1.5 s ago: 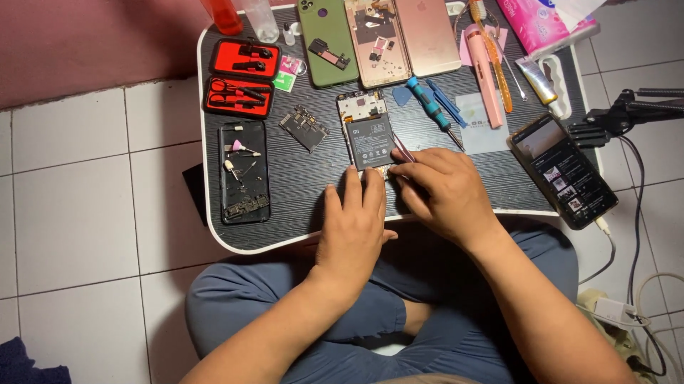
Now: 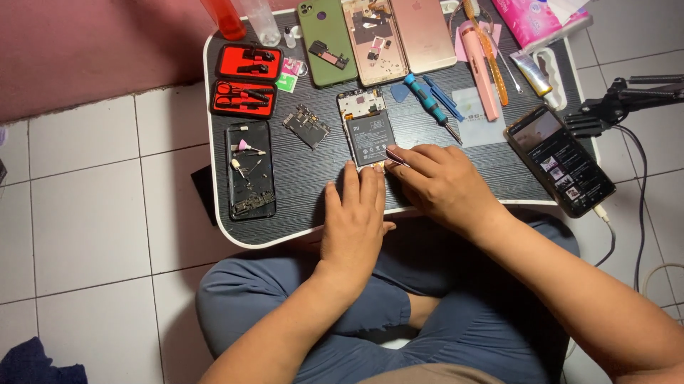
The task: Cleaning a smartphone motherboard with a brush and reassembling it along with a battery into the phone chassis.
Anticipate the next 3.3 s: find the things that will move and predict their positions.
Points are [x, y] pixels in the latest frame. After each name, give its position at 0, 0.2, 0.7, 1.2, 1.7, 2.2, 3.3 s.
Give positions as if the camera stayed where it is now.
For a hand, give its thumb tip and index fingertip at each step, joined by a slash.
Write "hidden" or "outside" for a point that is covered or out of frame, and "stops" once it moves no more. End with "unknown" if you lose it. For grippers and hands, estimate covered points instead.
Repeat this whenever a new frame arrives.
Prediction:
pink tweezers: [397, 159] [435, 128] [459, 136] [417, 179] [420, 190] [415, 192] [425, 171]
left hand: [390, 229]/[377, 169] [394, 223]/[376, 166] [407, 216]/[386, 164] [412, 211]/[395, 169] [398, 219]/[392, 168] [393, 221]/[392, 169] [394, 222]/[387, 173]
right hand: [399, 171]/[392, 168] [415, 163]/[410, 146] [458, 155]/[458, 108] [421, 181]/[430, 181] [424, 187]/[408, 169] [418, 187]/[398, 164] [428, 178]/[425, 159]

